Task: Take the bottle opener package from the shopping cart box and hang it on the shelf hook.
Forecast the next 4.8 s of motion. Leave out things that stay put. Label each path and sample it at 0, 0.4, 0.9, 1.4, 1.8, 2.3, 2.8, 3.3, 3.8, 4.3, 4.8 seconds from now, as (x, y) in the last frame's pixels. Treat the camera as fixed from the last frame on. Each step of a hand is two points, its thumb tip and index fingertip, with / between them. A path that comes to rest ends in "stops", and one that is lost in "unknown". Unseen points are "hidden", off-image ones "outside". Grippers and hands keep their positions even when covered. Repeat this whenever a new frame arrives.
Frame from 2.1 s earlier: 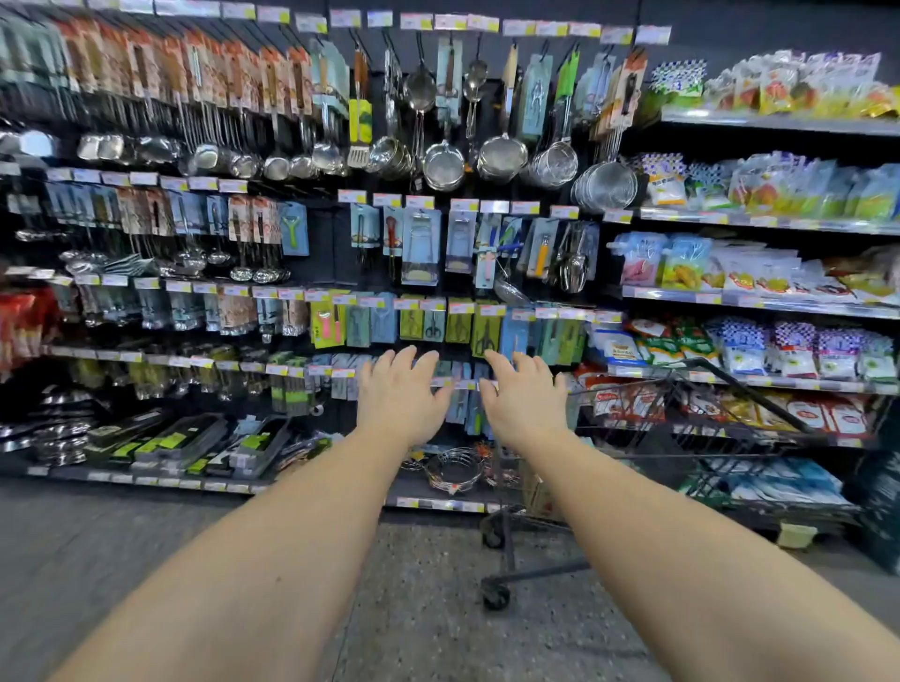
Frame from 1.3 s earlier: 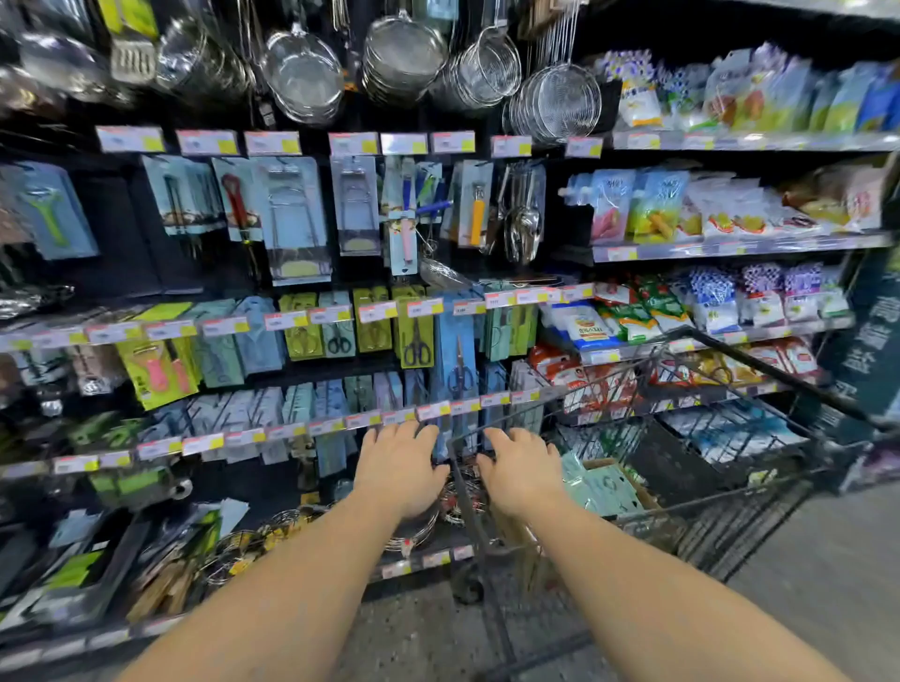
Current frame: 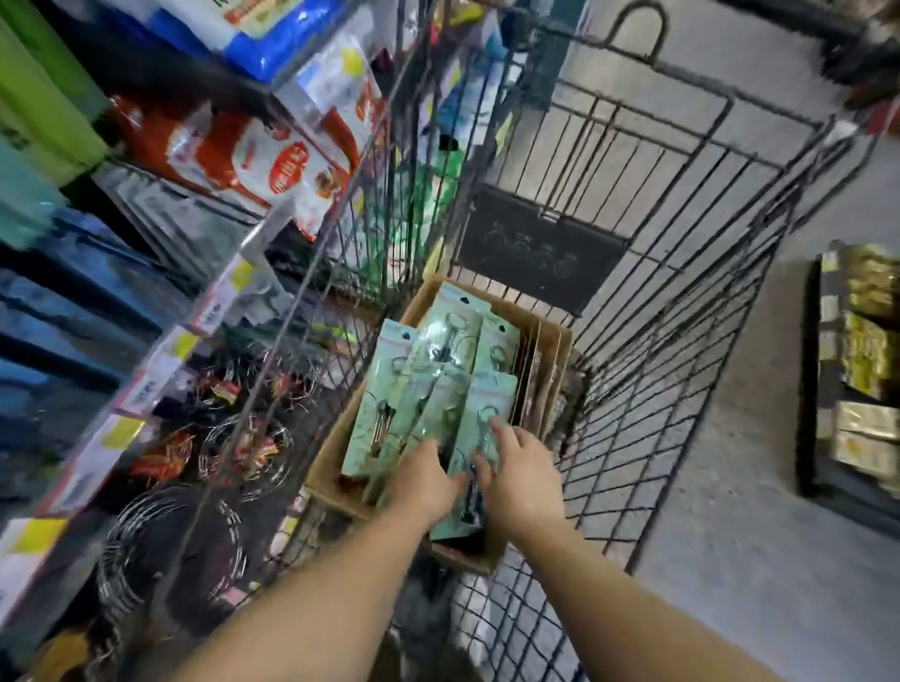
green corkscrew bottle opener package: (475, 453) (471, 456) (513, 439) (529, 444) (497, 434) (417, 370) hidden hidden hidden hidden hidden
green corkscrew bottle opener package: (437, 425) (437, 425) (443, 448) (462, 454) (421, 401) (191, 391) hidden hidden hidden hidden hidden
left hand: (470, 468)/(444, 447) (448, 449)/(443, 452) (446, 452)/(437, 452) (445, 461)/(444, 465) (382, 398)/(386, 389) outside/(56, 521) unknown
right hand: (477, 450)/(491, 410) (481, 447)/(502, 410) (512, 426)/(526, 428) (522, 420)/(555, 424) (488, 425)/(530, 411) (307, 599)/(447, 419) unknown

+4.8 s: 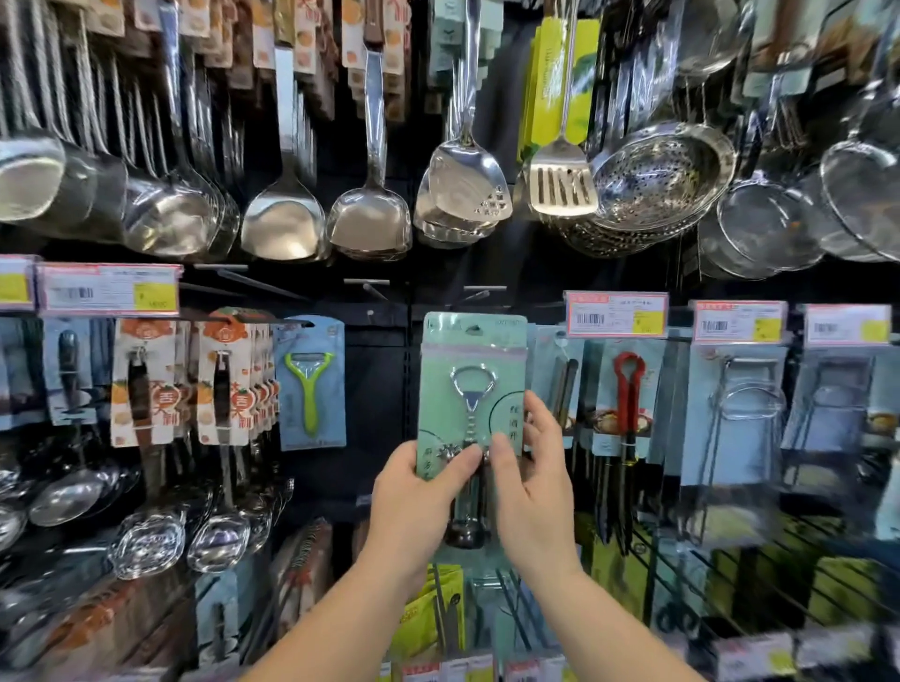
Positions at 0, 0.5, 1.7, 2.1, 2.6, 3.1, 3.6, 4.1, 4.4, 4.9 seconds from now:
left hand: (480, 453)/(462, 447) (483, 416)/(439, 419) outside outside outside outside outside outside outside outside
right hand: (492, 432)/(519, 392) (484, 412)/(505, 372) outside outside outside outside outside outside outside outside

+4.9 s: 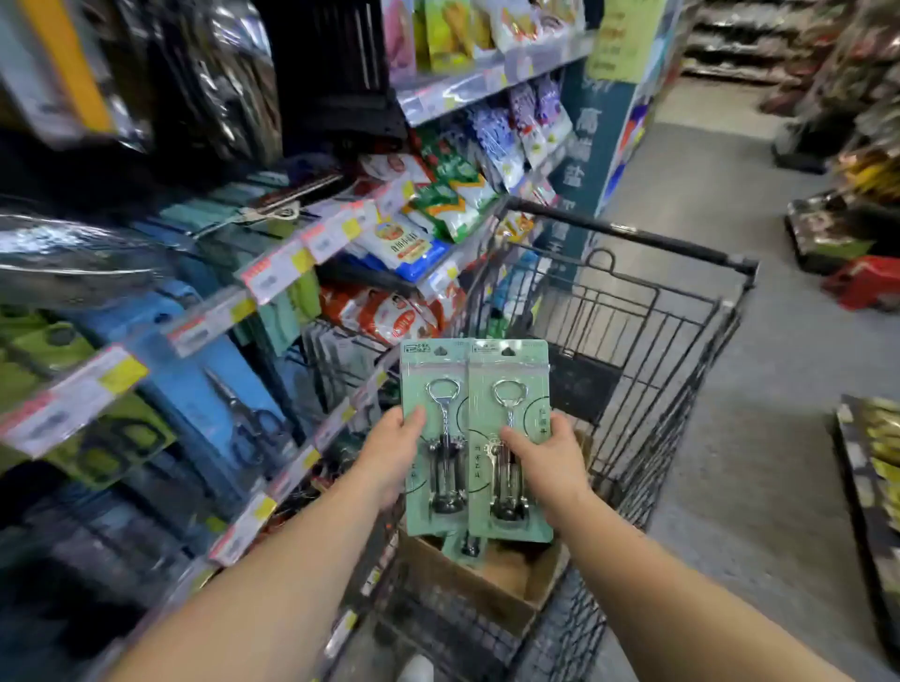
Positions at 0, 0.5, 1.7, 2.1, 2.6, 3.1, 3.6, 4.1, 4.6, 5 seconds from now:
green corkscrew bottle opener package: (509, 439) outside hidden hidden hidden hidden hidden hidden hidden hidden
green corkscrew bottle opener package: (436, 436) outside hidden hidden hidden hidden hidden hidden hidden hidden
green corkscrew bottle opener package: (496, 507) (496, 507) (496, 507) (496, 507) (496, 507) (496, 507) (496, 507) (496, 507) (496, 507) (479, 497)
left hand: (420, 403)/(421, 412) outside unknown
right hand: (499, 424)/(541, 407) outside unknown

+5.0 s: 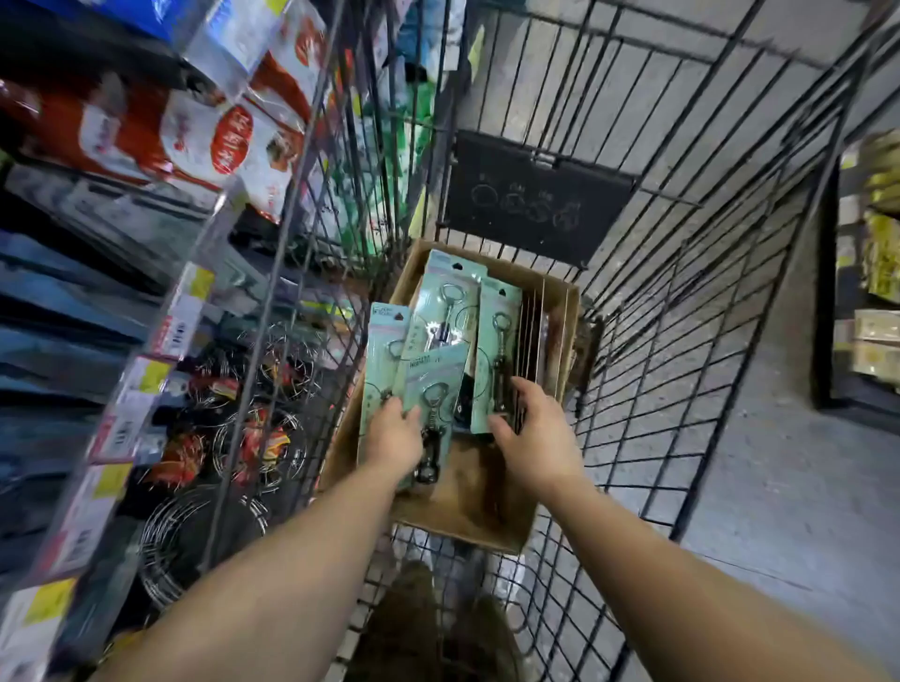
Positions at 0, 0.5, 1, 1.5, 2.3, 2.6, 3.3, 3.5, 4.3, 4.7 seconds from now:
green corkscrew bottle opener package: (429, 415) (490, 386) (536, 397) (528, 419) hidden hidden hidden hidden hidden hidden
green corkscrew bottle opener package: (446, 309) (446, 309) (445, 327) (428, 375) hidden hidden hidden hidden hidden hidden
left hand: (413, 404)/(404, 412) (435, 348)/(424, 353) (460, 380)/(404, 350) (435, 449)/(393, 409) unknown
right hand: (489, 411)/(515, 371) (482, 393)/(504, 367) (527, 401)/(573, 376) (524, 420)/(576, 372) unknown

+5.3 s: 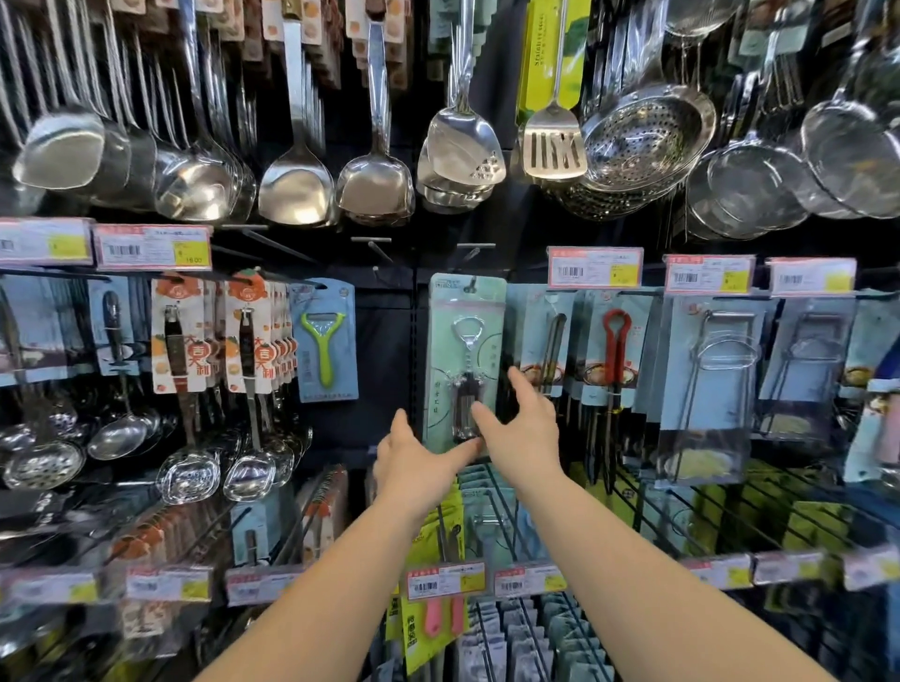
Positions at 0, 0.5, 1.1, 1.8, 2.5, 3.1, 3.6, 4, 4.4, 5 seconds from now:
left hand: (481, 436)/(404, 404) (715, 514)/(668, 459) outside outside outside outside outside outside outside outside
right hand: (478, 398)/(512, 362) (724, 516)/(752, 489) outside outside outside outside outside outside outside outside

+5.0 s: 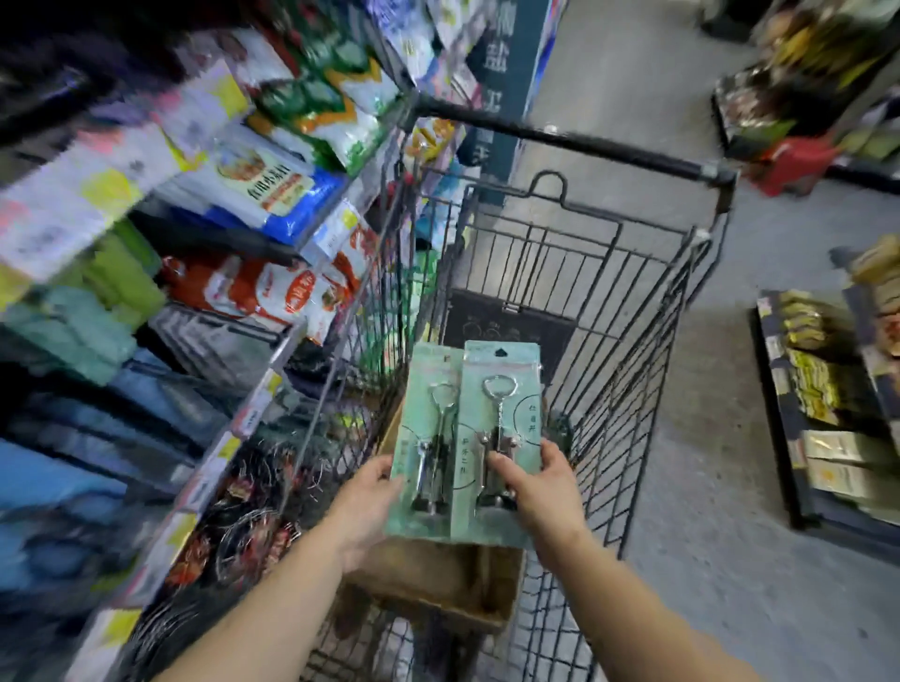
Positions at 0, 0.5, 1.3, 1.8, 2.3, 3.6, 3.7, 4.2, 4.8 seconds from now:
green corkscrew bottle opener package: (496, 440) (215, 665) hidden hidden hidden hidden hidden hidden hidden
green corkscrew bottle opener package: (426, 440) outside hidden hidden hidden hidden hidden hidden hidden
left hand: (403, 479)/(407, 465) outside unknown
right hand: (487, 453)/(526, 430) outside/(254, 622) unknown

